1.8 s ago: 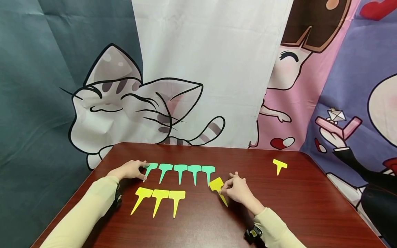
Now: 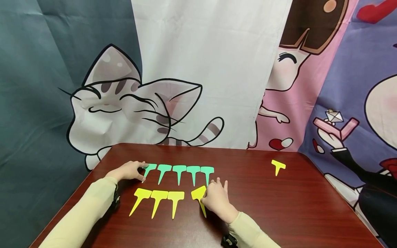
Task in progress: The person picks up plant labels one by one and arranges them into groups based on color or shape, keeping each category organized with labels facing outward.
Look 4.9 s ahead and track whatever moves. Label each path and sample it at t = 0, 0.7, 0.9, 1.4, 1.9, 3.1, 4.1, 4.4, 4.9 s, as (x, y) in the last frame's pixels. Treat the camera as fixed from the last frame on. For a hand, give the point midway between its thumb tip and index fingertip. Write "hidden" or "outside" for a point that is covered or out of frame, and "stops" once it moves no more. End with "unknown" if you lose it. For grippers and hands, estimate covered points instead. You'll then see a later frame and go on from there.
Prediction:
right hand: (203, 204) (200, 204) (199, 204) (200, 201) (214, 186) (255, 171) (274, 171) (277, 172) (284, 172)

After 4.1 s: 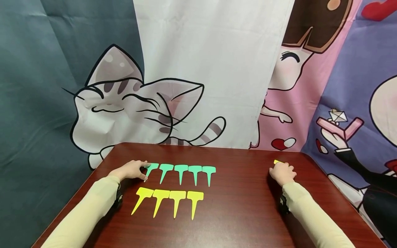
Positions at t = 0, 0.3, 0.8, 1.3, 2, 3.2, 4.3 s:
right hand: (276, 172) (280, 172) (287, 172) (287, 171) (286, 172) (282, 174) (273, 173)

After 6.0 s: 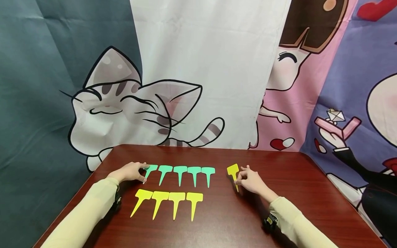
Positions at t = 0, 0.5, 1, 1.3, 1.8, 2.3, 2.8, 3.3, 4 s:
yellow T-shaped plant label: (233, 172) (227, 179) (221, 187) (217, 191) (214, 194) (214, 195) (214, 196) (212, 197) (211, 198)
right hand: (238, 184) (233, 191) (228, 201) (226, 204) (222, 210) (220, 211) (218, 211) (215, 212) (220, 202)

